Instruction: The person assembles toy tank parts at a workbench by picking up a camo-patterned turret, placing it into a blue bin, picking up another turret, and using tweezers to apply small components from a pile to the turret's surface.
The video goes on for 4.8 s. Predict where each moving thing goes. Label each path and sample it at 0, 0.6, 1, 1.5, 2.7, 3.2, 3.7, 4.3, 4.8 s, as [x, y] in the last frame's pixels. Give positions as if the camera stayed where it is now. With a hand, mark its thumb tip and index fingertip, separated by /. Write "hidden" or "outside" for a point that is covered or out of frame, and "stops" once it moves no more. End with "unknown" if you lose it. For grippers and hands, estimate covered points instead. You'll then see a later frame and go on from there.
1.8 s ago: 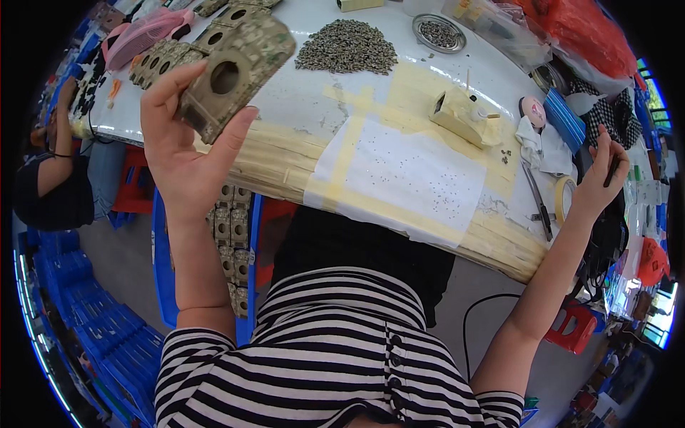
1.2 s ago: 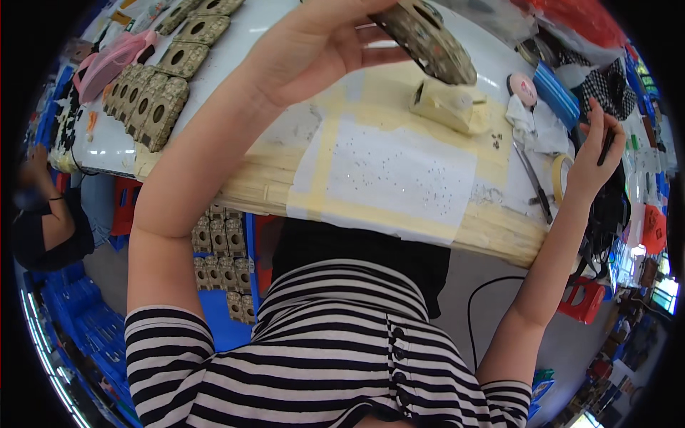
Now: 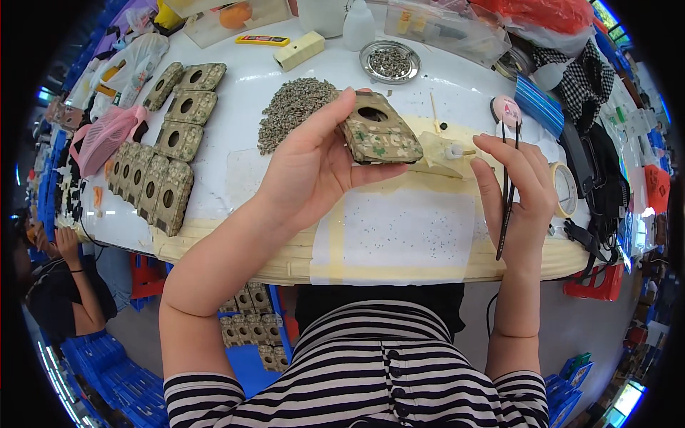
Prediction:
camouflage toy tank hull: [380, 128] [383, 120] [139, 294] [134, 286] [249, 299] [257, 295] [173, 335] [244, 362] [246, 362]
black tweezers: [507, 193] [517, 191] [545, 226] [555, 226] hidden hidden [565, 214] [572, 201] [573, 203]
left hand: [341, 89]/[385, 96] [343, 86]/[379, 87] [149, 301]/[171, 199] [161, 292]/[149, 223] [199, 318]/[271, 236] [205, 311]/[283, 235] [187, 339]/[176, 306] [256, 364]/[243, 358] [260, 367]/[246, 354]
right hand: [479, 162]/[486, 147] [491, 157]/[496, 146] [542, 172]/[536, 159] [557, 174]/[552, 160] unknown

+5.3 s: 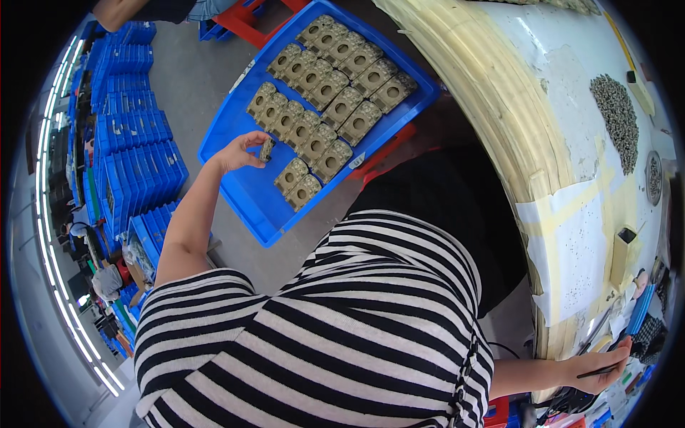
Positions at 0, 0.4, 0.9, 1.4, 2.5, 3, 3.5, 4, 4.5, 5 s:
camouflage toy tank hull: [267, 151] [265, 152] [271, 161] [280, 90] stops
camouflage toy tank hull: outside outside outside outside [634, 223] [641, 200] [631, 185] [628, 192] [629, 206] [624, 208]
black tweezers: [600, 370] [601, 369] [597, 367] [592, 368] [608, 368] [625, 322] [615, 346] [615, 320] [618, 328] [616, 331]
left hand: [261, 167]/[270, 141] [261, 169]/[269, 143] [270, 176]/[267, 155] outside [610, 235]/[655, 186] [652, 149]/[652, 172] [639, 140]/[644, 155] [633, 140]/[639, 159] [636, 155]/[640, 166] [636, 157]/[638, 167]
right hand: [627, 352]/[628, 344] [628, 350]/[629, 343] [625, 348]/[627, 341] [619, 351]/[621, 344] [615, 337]/[639, 327] [622, 279]/[651, 278] [631, 316]/[638, 316] [628, 285]/[635, 291] [631, 294]/[638, 298] [632, 296]/[638, 303]

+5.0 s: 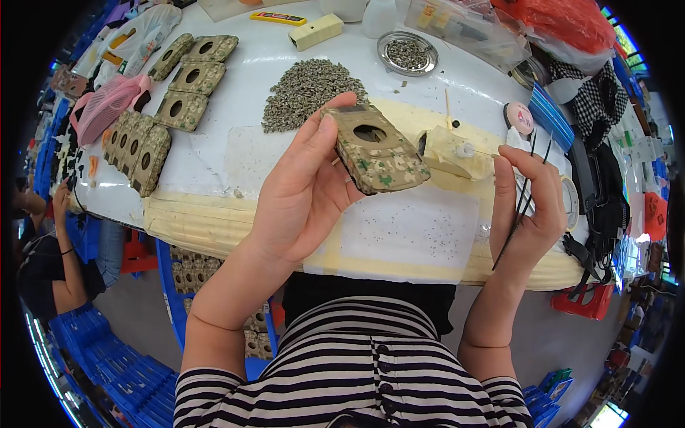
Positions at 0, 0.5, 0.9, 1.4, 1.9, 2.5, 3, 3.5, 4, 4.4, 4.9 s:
camouflage toy tank hull: [378, 148] [381, 148] [385, 147] [391, 153] [392, 154] [392, 153] [390, 154] [384, 151] [380, 112] stops
black tweezers: [521, 203] [520, 201] [522, 203] [518, 226] [496, 208] [494, 208] [543, 220] [514, 202] [504, 262] [432, 258] [461, 243]
thin wooden glue applicator stick: [487, 154] [484, 154] [488, 156] [465, 179] [442, 171] [439, 170] [504, 163] [479, 154] stops
left hand: [319, 119]/[355, 99] [328, 118]/[358, 101] [332, 115]/[358, 101] [344, 119]/[364, 101] [346, 120]/[366, 101] [345, 122]/[365, 102] [343, 122]/[363, 102] [336, 117]/[359, 101] [300, 103]/[344, 84] [295, 99]/[344, 88] [299, 98]/[352, 87]
right hand: [499, 160]/[510, 154] [499, 160]/[509, 155] [504, 161]/[511, 157] [486, 184]/[491, 171] [460, 172]/[464, 162] [455, 171]/[460, 161] [530, 165]/[528, 161] [492, 156]/[505, 143] [505, 320]/[541, 191] [390, 263]/[403, 224] [427, 238]/[435, 222]

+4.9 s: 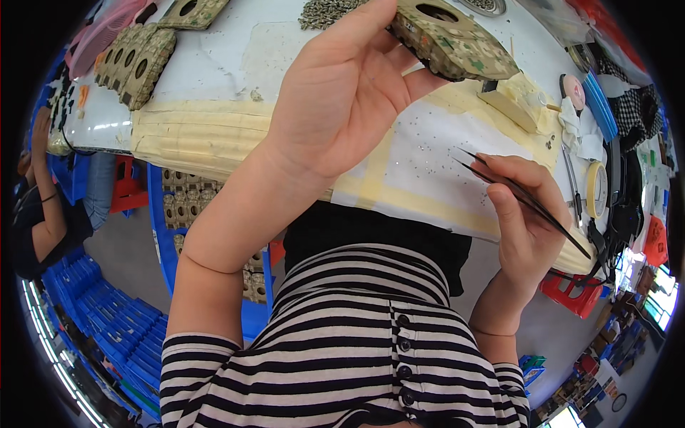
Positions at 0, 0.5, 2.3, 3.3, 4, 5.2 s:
camouflage toy tank hull: [449, 37] [446, 35] [459, 61] [460, 61] [460, 64] [456, 66]
black tweezers: [522, 198] [518, 216] hidden [510, 213] [598, 221] [581, 156]
left hand: outside outside outside outside [411, 10]/[449, 19] [420, 12]/[438, 10]
right hand: [486, 184]/[496, 168] [481, 204]/[498, 190] unknown

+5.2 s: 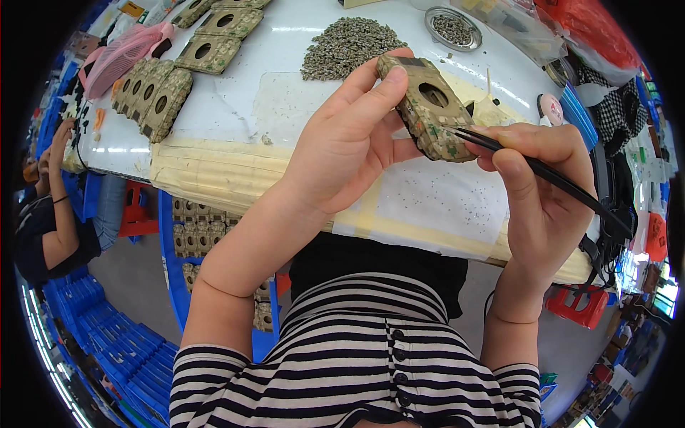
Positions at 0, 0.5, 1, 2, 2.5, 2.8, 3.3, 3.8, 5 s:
black tweezers: [541, 170] [544, 167] [542, 165] [544, 166] [536, 181] stops
right hand: [494, 154]/[506, 142] [506, 148]/[511, 140] [505, 148]/[508, 139] [510, 148]/[511, 141] [486, 155]/[502, 147] [494, 154]/[503, 149] [492, 155]/[502, 149] [493, 156]/[501, 150] [480, 155]/[496, 147]

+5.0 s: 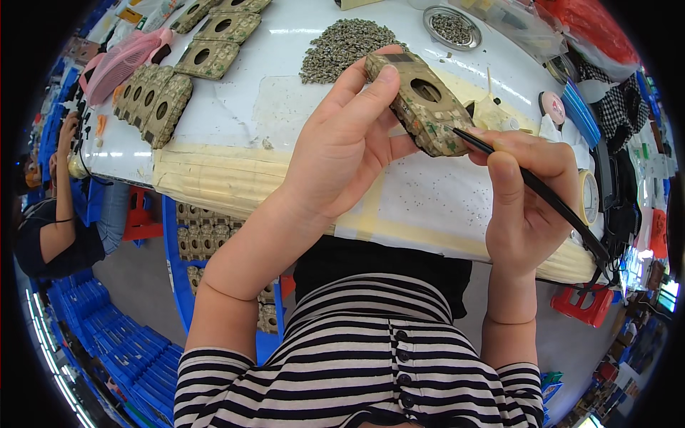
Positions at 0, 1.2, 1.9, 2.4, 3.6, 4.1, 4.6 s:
camouflage toy tank hull: [423, 104] [423, 105] [425, 105] [428, 98] [440, 82] [446, 90] [445, 101]
black tweezers: [535, 184] [533, 182] [533, 183] [571, 206] [576, 214] [573, 209] [554, 179]
left hand: [388, 66]/[404, 51] [389, 67]/[407, 53] [390, 69]/[409, 53] [382, 62]/[402, 51] [427, 79]/[417, 36] [430, 83]/[421, 43] [421, 85]/[423, 50]
right hand: [479, 156]/[496, 148] [480, 160]/[498, 148] [480, 162]/[497, 150] [569, 226]/[576, 171] [573, 200]/[560, 177] [568, 193]/[558, 175] [533, 143]/[541, 134]

